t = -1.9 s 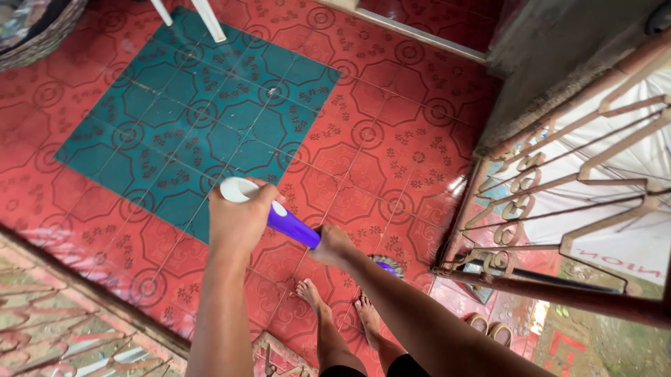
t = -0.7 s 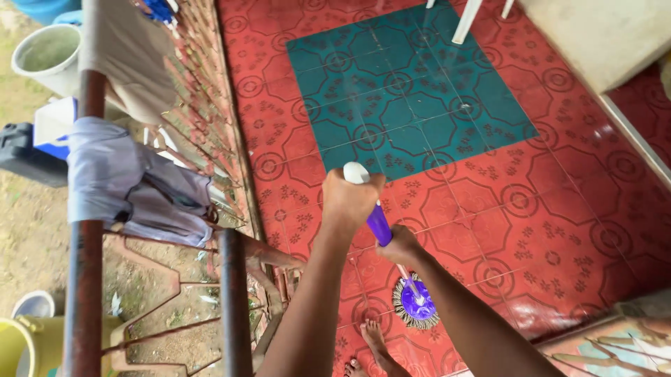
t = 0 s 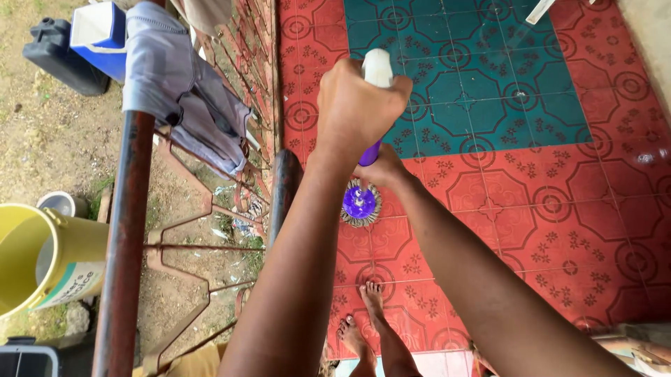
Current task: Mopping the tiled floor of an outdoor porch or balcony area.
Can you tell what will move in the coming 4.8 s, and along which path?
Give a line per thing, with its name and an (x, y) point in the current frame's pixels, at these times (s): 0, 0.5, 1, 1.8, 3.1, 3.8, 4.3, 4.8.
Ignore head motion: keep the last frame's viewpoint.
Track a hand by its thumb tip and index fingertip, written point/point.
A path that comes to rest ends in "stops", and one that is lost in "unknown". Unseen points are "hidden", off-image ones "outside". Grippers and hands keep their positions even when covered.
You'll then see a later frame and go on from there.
purple spin mop: (368, 159) (377, 245) (372, 250) outside outside outside outside outside
left hand: (396, 79)/(370, 91) (387, 179)/(373, 191) (388, 233)/(372, 234) outside outside outside outside outside
right hand: (344, 168)/(352, 166) (368, 247)/(374, 249) (343, 220)/(330, 210) outside (379, 369)/(388, 363) outside outside/(404, 375) outside/(333, 354)

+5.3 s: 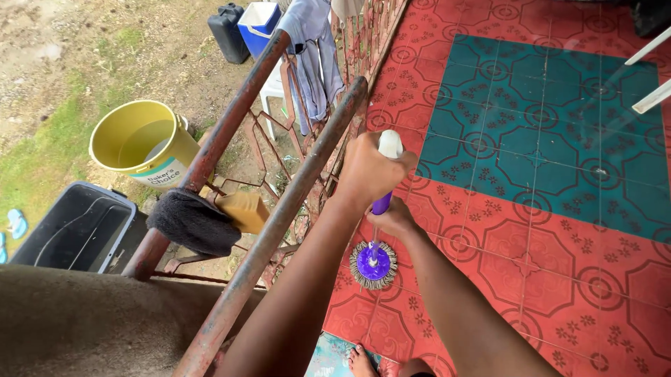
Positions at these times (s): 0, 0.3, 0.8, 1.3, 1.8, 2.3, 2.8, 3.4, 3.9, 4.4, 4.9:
purple spin mop: (380, 207) (371, 190) (393, 162) (425, 133) (465, 131) (520, 255) (461, 156) (458, 193) (462, 178) (500, 174) (514, 218)
left hand: (407, 156)/(394, 162) (397, 128)/(388, 135) (433, 86)/(429, 90) (464, 56)/(460, 58) (512, 67)/(508, 70) (550, 203)/(551, 203) (523, 96)/(517, 98) (519, 136)/(505, 140) (515, 125)/(500, 127) (562, 124)/(550, 124) (550, 162)/(547, 163)
right hand: (367, 216)/(369, 213) (361, 204)/(362, 201) (374, 186)/(377, 176) (407, 130)/(405, 119) (443, 154)/(447, 157) (503, 273)/(512, 280) (440, 175)/(443, 178) (436, 214)/(437, 217) (442, 192)/(443, 198) (477, 190)/(478, 196) (493, 244)/(497, 246)

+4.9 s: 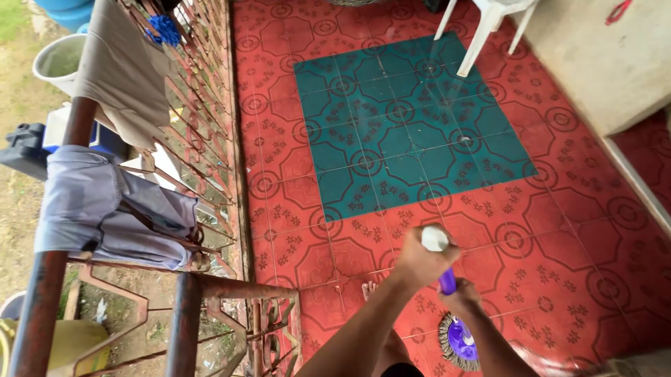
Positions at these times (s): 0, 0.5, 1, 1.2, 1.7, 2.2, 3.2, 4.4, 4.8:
purple spin mop: (448, 285) (306, 196) (188, 205) (199, 180) (201, 140) (215, 171) (231, 81) (289, 117) (345, 83)
left hand: (458, 252)/(455, 253) (291, 153)/(289, 152) (157, 162)/(156, 160) (170, 138)/(168, 136) (170, 99)/(168, 100) (195, 107)/(192, 113) (226, 60)/(224, 60) (296, 50)/(288, 58) (352, 53)/(351, 54)
right hand: (438, 292)/(442, 290) (304, 219)/(306, 219) (191, 229)/(198, 233) (205, 209)/(207, 209) (208, 164)/(211, 162) (223, 205)/(227, 202) (236, 104)/(236, 104) (294, 140)/(290, 129) (336, 103)/(338, 101)

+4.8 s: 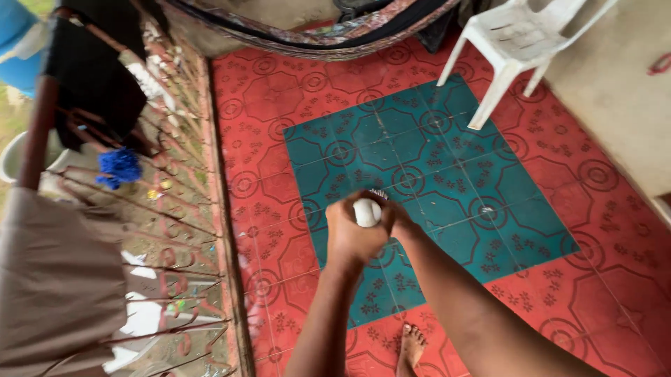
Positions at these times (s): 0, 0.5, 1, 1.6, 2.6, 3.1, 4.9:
purple spin mop: (369, 212) (485, 248) (477, 251) (563, 96) (505, 227) (515, 299) (571, 335)
left hand: (388, 206)/(384, 201) (524, 190)/(511, 192) (507, 193)/(500, 192) (559, 77)/(545, 75) (612, 204)/(605, 196) (625, 317)/(616, 304) outside
right hand: (353, 217)/(355, 211) (468, 263)/(469, 262) (466, 267)/(470, 272) (466, 151)/(471, 149) (472, 239)/(488, 245) (475, 296)/(482, 297) (535, 315)/(552, 299)

